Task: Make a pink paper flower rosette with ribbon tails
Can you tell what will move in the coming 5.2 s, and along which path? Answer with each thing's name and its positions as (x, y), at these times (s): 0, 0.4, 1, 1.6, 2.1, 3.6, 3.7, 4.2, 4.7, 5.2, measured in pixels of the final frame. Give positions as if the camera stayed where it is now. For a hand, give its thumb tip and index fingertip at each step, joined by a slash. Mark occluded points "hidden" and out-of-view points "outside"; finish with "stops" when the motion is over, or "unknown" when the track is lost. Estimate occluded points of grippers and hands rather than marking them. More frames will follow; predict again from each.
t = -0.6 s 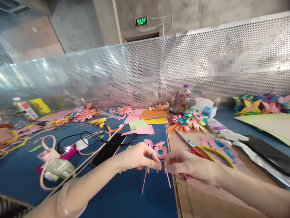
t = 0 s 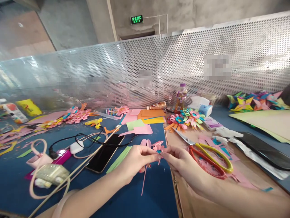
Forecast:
thin pink paper strip: (160, 157) (158, 159) (152, 177) (148, 182) (151, 178) (151, 178) (151, 178) (151, 178) (148, 179) (148, 180)
left hand: (161, 156)/(160, 158) (158, 159)/(158, 159) (139, 165)/(150, 159) (139, 178)/(153, 171) (135, 175)/(151, 166) (137, 178)/(150, 174) (137, 180)/(151, 175) (139, 183)/(152, 179) (138, 181)/(151, 178) (139, 184)/(152, 179)
right hand: (160, 151)/(166, 157) (158, 154)/(163, 160) (155, 176)/(158, 179) (161, 163)/(161, 171) (172, 135)/(170, 137) (155, 165)/(156, 167) (155, 165)/(156, 167) (155, 164)/(157, 168) (160, 167)/(156, 168) (166, 188)/(159, 182)

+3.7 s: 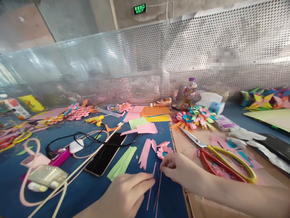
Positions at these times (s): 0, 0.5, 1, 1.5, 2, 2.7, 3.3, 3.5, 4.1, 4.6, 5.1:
thin pink paper strip: (151, 186) (153, 190) (154, 188) (154, 189) (154, 189) (154, 190) (154, 190) (154, 190) (151, 190) (132, 196) (128, 196)
thin pink paper strip: (159, 187) (159, 187) (155, 189) (155, 190) (155, 189) (156, 190) (156, 190) (156, 190) (152, 190) (133, 196) (129, 196)
thin pink paper strip: (159, 191) (158, 190) (160, 187) (160, 189) (158, 189) (157, 190) (158, 190) (157, 190) (153, 191) (134, 196) (130, 195)
left hand: (142, 188)/(157, 183) (143, 192)/(159, 187) (143, 191)/(159, 188) (144, 193)/(159, 189) (149, 193)/(160, 191) (148, 196)/(161, 193) (148, 195)/(161, 194) (148, 196)/(161, 194) (140, 204)/(157, 198) (116, 212)/(135, 204) (110, 211)/(133, 199)
right hand: (162, 170)/(162, 172) (161, 168)/(164, 173) (168, 172)/(162, 173) (175, 198)/(166, 191) (175, 200)/(166, 190) (176, 192)/(160, 178) (176, 191)/(159, 176) (176, 191)/(159, 177) (178, 191)/(162, 173) (178, 191)/(163, 175) (178, 191)/(163, 175)

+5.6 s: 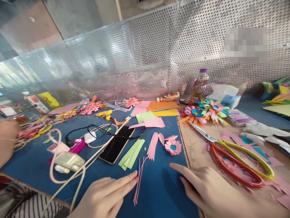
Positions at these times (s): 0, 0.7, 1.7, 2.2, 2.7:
left hand: (118, 191)/(138, 182) (116, 184)/(132, 172) (140, 132)/(147, 133) (141, 134)/(150, 134) (141, 141)/(139, 123)
right hand: (186, 181)/(171, 166) (187, 183)/(171, 166) (188, 185)/(172, 171) (185, 183)/(177, 176) (183, 182)/(174, 176)

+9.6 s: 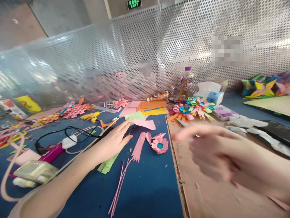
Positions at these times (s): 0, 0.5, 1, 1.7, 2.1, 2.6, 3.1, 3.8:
pink paper sheet: (144, 124) (146, 124) (150, 134) (154, 130) (171, 121) (221, 154) (205, 161) (158, 113)
red and yellow scissors: hidden (225, 157) (225, 157) (225, 157) (228, 152) hidden hidden (215, 133)
left hand: (132, 137)/(132, 122) (132, 135)/(129, 112) (129, 126)/(127, 127) (149, 133)/(150, 134) (166, 126)/(166, 123) (212, 160)/(217, 160) (198, 162)/(199, 156) (155, 118)/(157, 114)

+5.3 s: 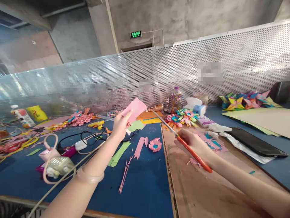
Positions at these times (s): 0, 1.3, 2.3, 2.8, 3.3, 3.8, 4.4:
pink paper sheet: (135, 110) (150, 119) stops
left hand: (133, 112)/(132, 111) (146, 121)/(146, 122) (147, 122)/(142, 130) stops

